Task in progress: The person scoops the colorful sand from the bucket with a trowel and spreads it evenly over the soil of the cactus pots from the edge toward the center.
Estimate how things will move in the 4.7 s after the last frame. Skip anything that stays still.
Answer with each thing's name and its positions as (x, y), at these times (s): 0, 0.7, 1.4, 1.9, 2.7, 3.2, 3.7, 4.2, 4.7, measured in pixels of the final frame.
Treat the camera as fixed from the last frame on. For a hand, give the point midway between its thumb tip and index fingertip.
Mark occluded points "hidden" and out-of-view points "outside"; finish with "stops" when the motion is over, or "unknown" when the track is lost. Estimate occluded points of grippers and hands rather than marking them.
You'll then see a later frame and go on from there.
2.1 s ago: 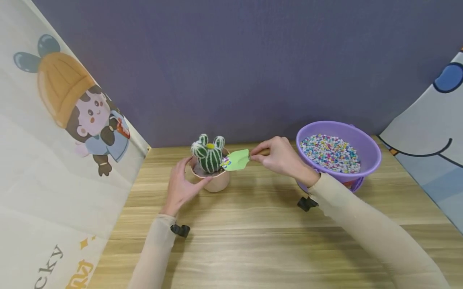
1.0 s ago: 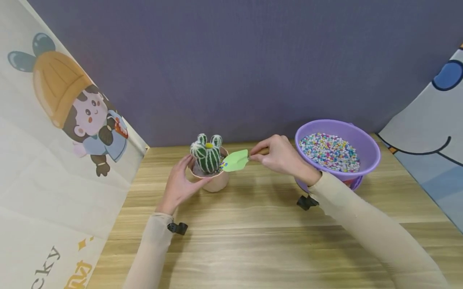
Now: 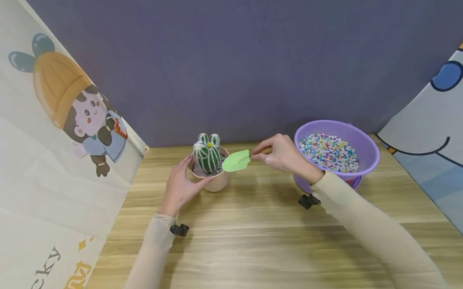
green trowel with wooden handle: (241, 160) (244, 158) (253, 150) (260, 146) (276, 145) (288, 144) (303, 140) (320, 145) (329, 151)
left hand: (203, 166) (199, 163) (198, 156) (205, 154) (231, 159) (251, 164) (266, 159) (283, 160) (301, 157)
right hand: (254, 156) (261, 155) (273, 149) (282, 144) (302, 144) (316, 145) (331, 141) (349, 145) (358, 151)

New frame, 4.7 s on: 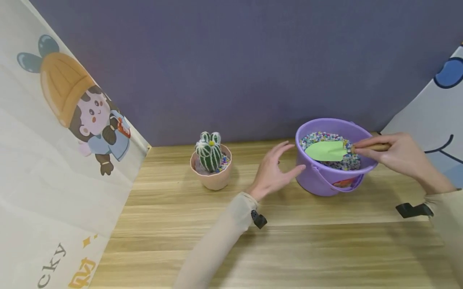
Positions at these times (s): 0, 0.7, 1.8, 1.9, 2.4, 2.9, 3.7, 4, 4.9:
green trowel with wooden handle: (331, 150) (346, 152) (337, 147) (337, 147) (339, 146) (338, 145) (325, 145) (318, 145) (300, 147)
right hand: (361, 150) (370, 151) (364, 148) (364, 148) (367, 148) (366, 147) (353, 145) (347, 145) (325, 147)

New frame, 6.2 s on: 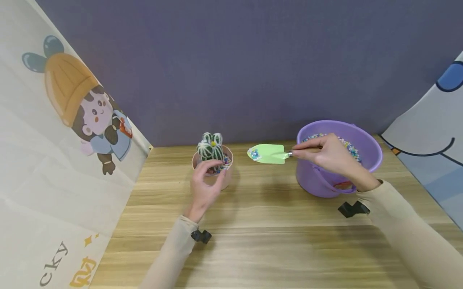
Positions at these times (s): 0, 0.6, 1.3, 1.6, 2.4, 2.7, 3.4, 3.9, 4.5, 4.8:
green trowel with wooden handle: (273, 154) (257, 159) (243, 160) (242, 160) stops
left hand: (224, 168) (204, 167) (203, 165) (204, 166) (207, 167) (209, 167) (191, 161) (190, 188) (187, 190) (188, 169)
right hand: (296, 152) (278, 156) (258, 156) (255, 157) (250, 158) stops

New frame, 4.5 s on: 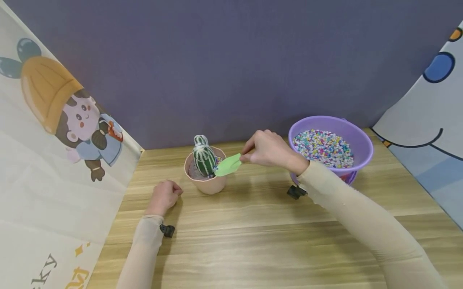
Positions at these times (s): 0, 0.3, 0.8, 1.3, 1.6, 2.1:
green trowel with wooden handle: (231, 164) (232, 163) (231, 162) (238, 159) (256, 146) (289, 121)
cactus in peach pot: (206, 169) (206, 169) (206, 169) (208, 169) (215, 159) (215, 159)
left hand: (180, 192) (180, 171) (194, 165) (197, 171) (199, 160) (251, 156)
right hand: (242, 159) (242, 158) (242, 158) (251, 155) (274, 141) (312, 117)

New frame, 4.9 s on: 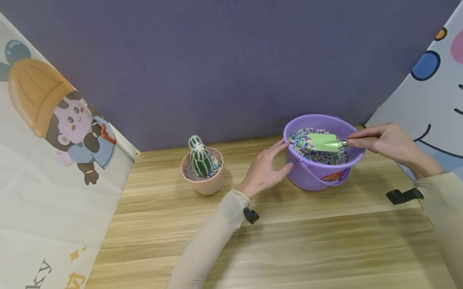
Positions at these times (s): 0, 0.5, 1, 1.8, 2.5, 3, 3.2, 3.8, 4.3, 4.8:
green trowel with wooden handle: (327, 143) (324, 141) (318, 141) (303, 145) (290, 146) (280, 150) (276, 151) (262, 157) (253, 158) (247, 156)
left hand: (293, 154) (291, 154) (285, 155) (270, 157) (255, 158) (244, 162) (240, 164) (220, 168) (201, 175) (191, 170)
right hand: (352, 141) (350, 139) (342, 139) (330, 141) (316, 141) (306, 144) (301, 147) (285, 151) (275, 153) (268, 151)

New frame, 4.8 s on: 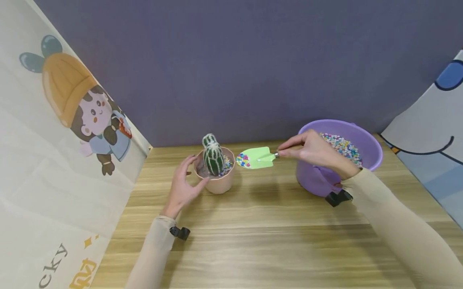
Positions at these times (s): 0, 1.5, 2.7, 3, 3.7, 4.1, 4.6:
green trowel with wooden handle: (260, 157) (244, 160) (245, 159) (245, 161) (246, 161) (246, 162) (250, 158)
left hand: (203, 168) (213, 167) (214, 165) (214, 167) stops
right hand: (281, 153) (260, 155) (258, 154) (259, 154) (259, 156) (260, 156) (265, 153)

